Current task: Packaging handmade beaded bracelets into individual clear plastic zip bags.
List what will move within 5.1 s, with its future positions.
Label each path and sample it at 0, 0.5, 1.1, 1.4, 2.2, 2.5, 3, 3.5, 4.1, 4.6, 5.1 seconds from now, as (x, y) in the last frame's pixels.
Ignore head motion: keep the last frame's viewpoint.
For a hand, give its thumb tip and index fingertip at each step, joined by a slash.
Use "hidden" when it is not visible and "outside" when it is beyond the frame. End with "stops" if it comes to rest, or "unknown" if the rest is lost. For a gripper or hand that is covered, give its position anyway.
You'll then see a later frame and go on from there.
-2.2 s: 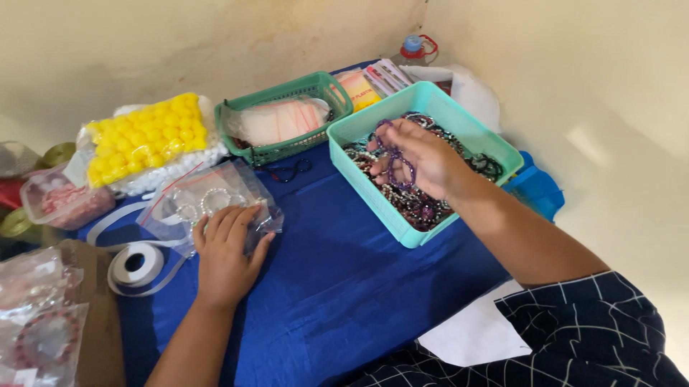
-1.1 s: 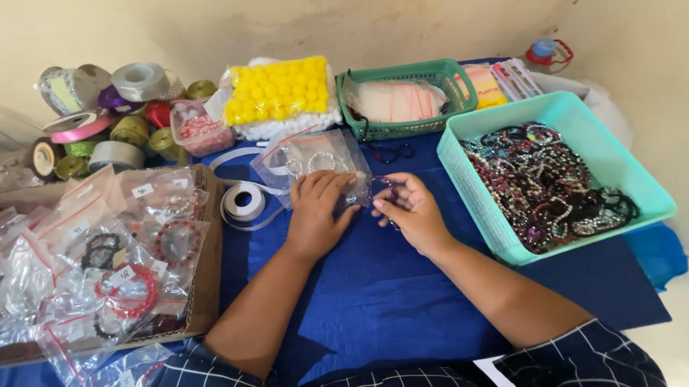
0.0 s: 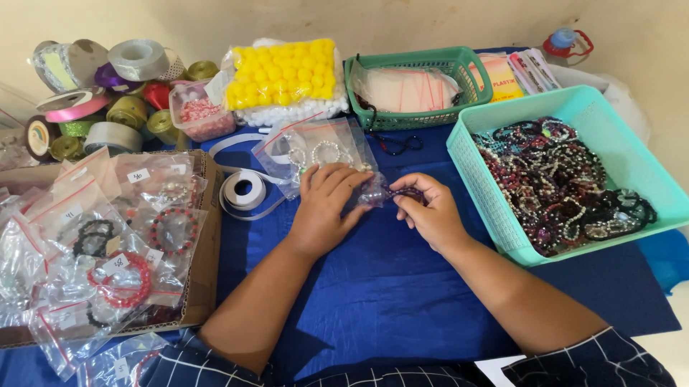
purple beaded bracelets: (394, 193) (394, 189) (373, 197) (366, 200) (373, 210) (377, 240) (373, 246) (373, 248) (373, 251) (378, 241) (370, 230)
clear plastic zip bag: (367, 193) (368, 196) (368, 197) (368, 199) (382, 201) (376, 231) (372, 238) (370, 243) (370, 245) (371, 234) (365, 225)
left hand: (366, 211)/(369, 174) (371, 215)/(371, 178) (373, 215)/(371, 179) (373, 215)/(371, 179) (375, 239)/(375, 206) (364, 207)/(365, 201) (365, 209)/(367, 207) (365, 210)/(369, 207) (369, 213)/(370, 212) (362, 207)/(363, 206) (352, 193)/(357, 194)
right hand: (395, 199)/(393, 190) (403, 194)/(407, 175) (396, 191)/(401, 180) (392, 193)/(386, 187) (409, 183)/(406, 176) (387, 204)/(389, 185) (380, 209)/(382, 188) (382, 209)/(383, 186) (380, 210)/(392, 195) (385, 202)/(401, 189) (393, 195)/(405, 181)

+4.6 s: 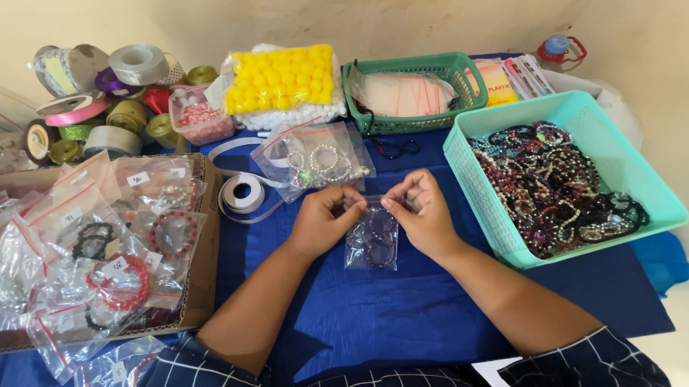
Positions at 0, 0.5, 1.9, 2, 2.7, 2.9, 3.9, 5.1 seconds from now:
purple beaded bracelets: (378, 240) (371, 229) hidden hidden (271, 163) stops
clear plastic zip bag: (371, 233) (365, 224) (279, 160) (273, 163) stops
left hand: (362, 207)/(364, 205) (352, 193)/(357, 194) (289, 168)/(280, 141) (300, 168)/(293, 141) (338, 191)/(341, 168) (338, 189)/(340, 168) (336, 192)/(338, 169) (331, 189)/(330, 184)
right hand: (386, 202)/(401, 189) (394, 195)/(405, 181) (403, 195)/(402, 188) (403, 195)/(402, 188) (393, 144)/(397, 132) (406, 110)/(410, 100) (412, 98)/(414, 93) (366, 193)/(371, 187)

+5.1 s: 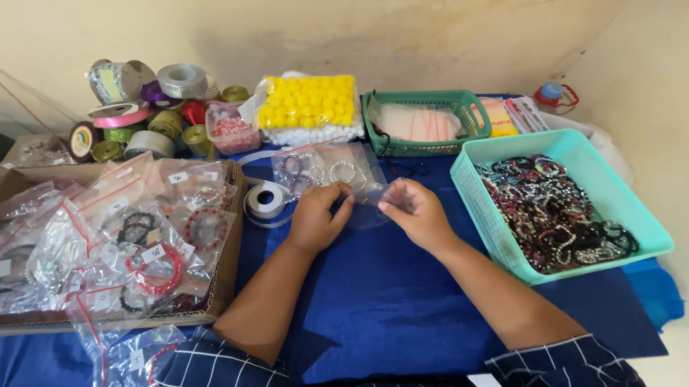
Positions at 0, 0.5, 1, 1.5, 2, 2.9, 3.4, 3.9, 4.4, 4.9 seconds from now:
clear plastic zip bag: (367, 200) (362, 203) (364, 201) (370, 211) (371, 211) (372, 215) (375, 218) (366, 222) (365, 234) (361, 230)
left hand: (351, 201)/(350, 196) (339, 193)/(342, 191) (340, 192)/(341, 185) (385, 234)/(382, 185) (382, 232)/(379, 184) (385, 234)/(381, 185) (388, 241)/(384, 186) (370, 209)/(372, 200) (375, 214)/(375, 200) (364, 201)/(367, 196)
right hand: (382, 208)/(386, 202) (388, 207)/(383, 202) (391, 203)/(387, 201) (382, 213)/(382, 214) (384, 210)/(385, 213) (392, 204)/(387, 211) (390, 206)/(386, 208) (380, 218)/(380, 211) (380, 216)/(387, 212) (376, 222)/(379, 217)

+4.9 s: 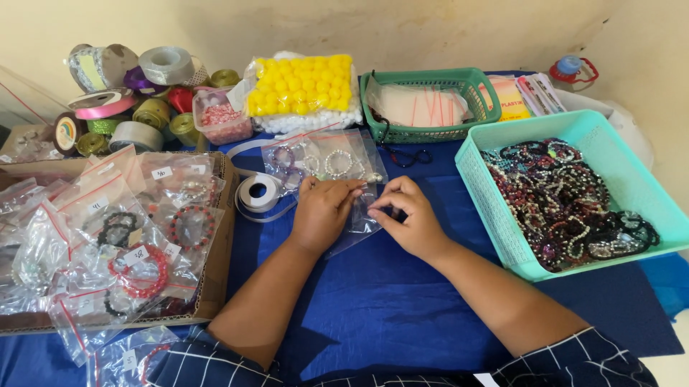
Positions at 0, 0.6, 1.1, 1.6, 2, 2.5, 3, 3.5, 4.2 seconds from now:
clear plastic zip bag: (355, 224) (357, 227) (393, 207) (408, 205) (408, 204) (411, 204) (411, 204) (407, 204) (373, 198)
black beaded bracelets: hidden hidden hidden hidden hidden hidden (590, 188) (529, 178) (390, 191)
left hand: (358, 193)/(362, 187) (361, 198)/(369, 191) (370, 218)/(369, 182) (374, 216)/(371, 181) (371, 213)/(369, 181) (372, 212)/(370, 183) (370, 212)/(370, 182) (371, 213)/(369, 184) (365, 209)/(359, 175)
right hand: (371, 215)/(374, 209) (371, 208)/(368, 201) (374, 211)/(374, 198) (512, 179)/(517, 166) (615, 207)/(599, 196) (615, 205)/(609, 200) (591, 167)/(586, 172) (552, 149)/(541, 154) (402, 160)/(396, 163)

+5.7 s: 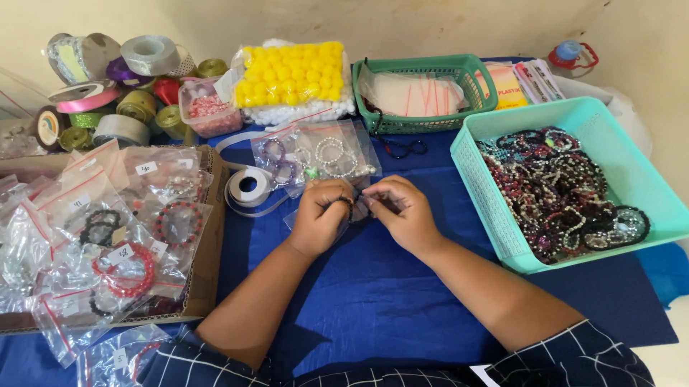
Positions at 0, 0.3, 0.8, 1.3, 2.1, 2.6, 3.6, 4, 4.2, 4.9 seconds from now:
clear plastic zip bag: (301, 218) (301, 218) (301, 218) (301, 218) (344, 208) (351, 200) (353, 196) (369, 217) (371, 223) (371, 223)
black beaded bracelets: (351, 205) (357, 194) (363, 188) (365, 194) (375, 187) (378, 193) (356, 195) (375, 231) stops
left hand: (345, 205)/(342, 213) (345, 199)/(359, 205) (355, 190)/(361, 179) (363, 205)/(356, 190) (364, 219)/(348, 170) (374, 221)/(359, 169) (368, 213)/(355, 166) (375, 213)/(344, 155) (366, 201)/(360, 192) (361, 196)/(361, 193)
right hand: (369, 201)/(366, 196) (370, 203)/(367, 195) (377, 193)/(370, 178) (366, 202)/(364, 181) (384, 184)/(376, 172) (380, 190)/(373, 179) (365, 205)/(368, 200) (388, 180)/(385, 177) (384, 186)/(381, 181) (374, 194)/(383, 173)

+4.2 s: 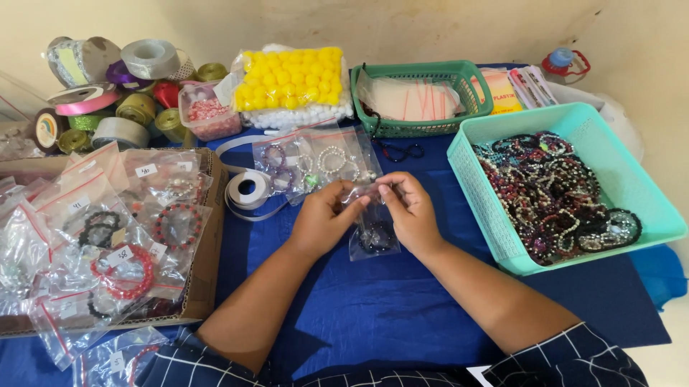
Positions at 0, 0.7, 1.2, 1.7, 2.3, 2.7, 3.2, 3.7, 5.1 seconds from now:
clear plastic zip bag: (372, 224) (373, 224) (372, 228) (366, 219) (372, 225) (371, 225) (363, 218) (339, 174) (344, 164)
black beaded bracelets: (374, 238) (373, 238) (373, 242) (367, 232) (374, 240) (371, 238) (364, 231) (347, 183) (352, 172)
left hand: (365, 204)/(359, 194) (360, 199)/(360, 196) (364, 201)/(361, 197) (349, 189)/(351, 189) (361, 199)/(357, 195) (362, 198)/(358, 195) (355, 193)/(351, 191) (331, 174)/(316, 155) (357, 196)/(341, 158)
right hand: (382, 189)/(379, 183) (373, 197)/(382, 176) (374, 197)/(384, 179) (381, 190)/(391, 173) (373, 198)/(389, 173) (373, 195)/(391, 173) (383, 186)/(401, 168) (384, 188)/(392, 176) (386, 184)/(389, 180)

